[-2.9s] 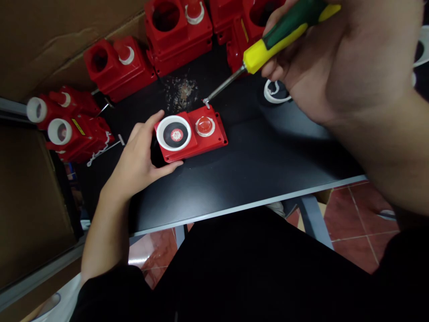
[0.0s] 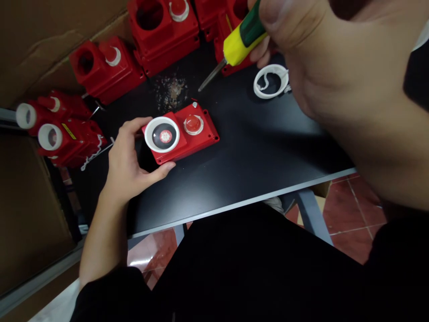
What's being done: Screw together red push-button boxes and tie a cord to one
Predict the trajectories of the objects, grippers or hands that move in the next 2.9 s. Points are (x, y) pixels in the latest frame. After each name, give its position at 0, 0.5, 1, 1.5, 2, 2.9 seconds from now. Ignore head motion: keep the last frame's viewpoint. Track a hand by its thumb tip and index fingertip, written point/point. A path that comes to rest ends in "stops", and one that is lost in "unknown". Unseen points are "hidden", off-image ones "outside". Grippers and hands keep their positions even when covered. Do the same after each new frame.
green and yellow screwdriver: (244, 38) (247, 35) (240, 51) (238, 54) (211, 46) (147, 29)

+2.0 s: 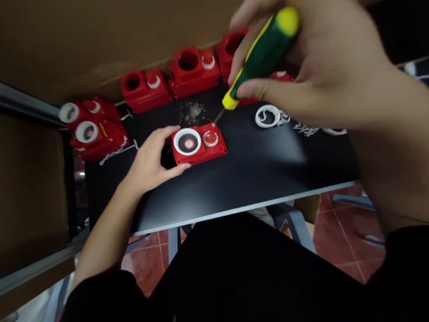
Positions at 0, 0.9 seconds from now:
green and yellow screwdriver: (242, 96) (214, 85)

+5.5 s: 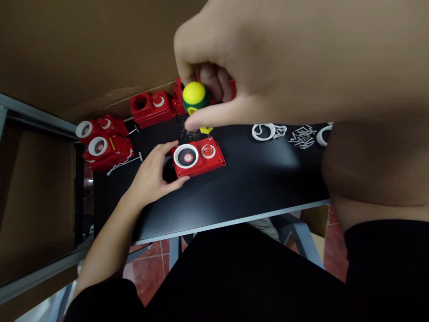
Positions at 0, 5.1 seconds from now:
green and yellow screwdriver: (198, 107) (187, 102)
red push-button box with white ring: (198, 157) (186, 152)
left hand: (189, 179)/(178, 144) (172, 167)/(169, 132)
right hand: (188, 101)/(208, 75) (217, 67)/(190, 109)

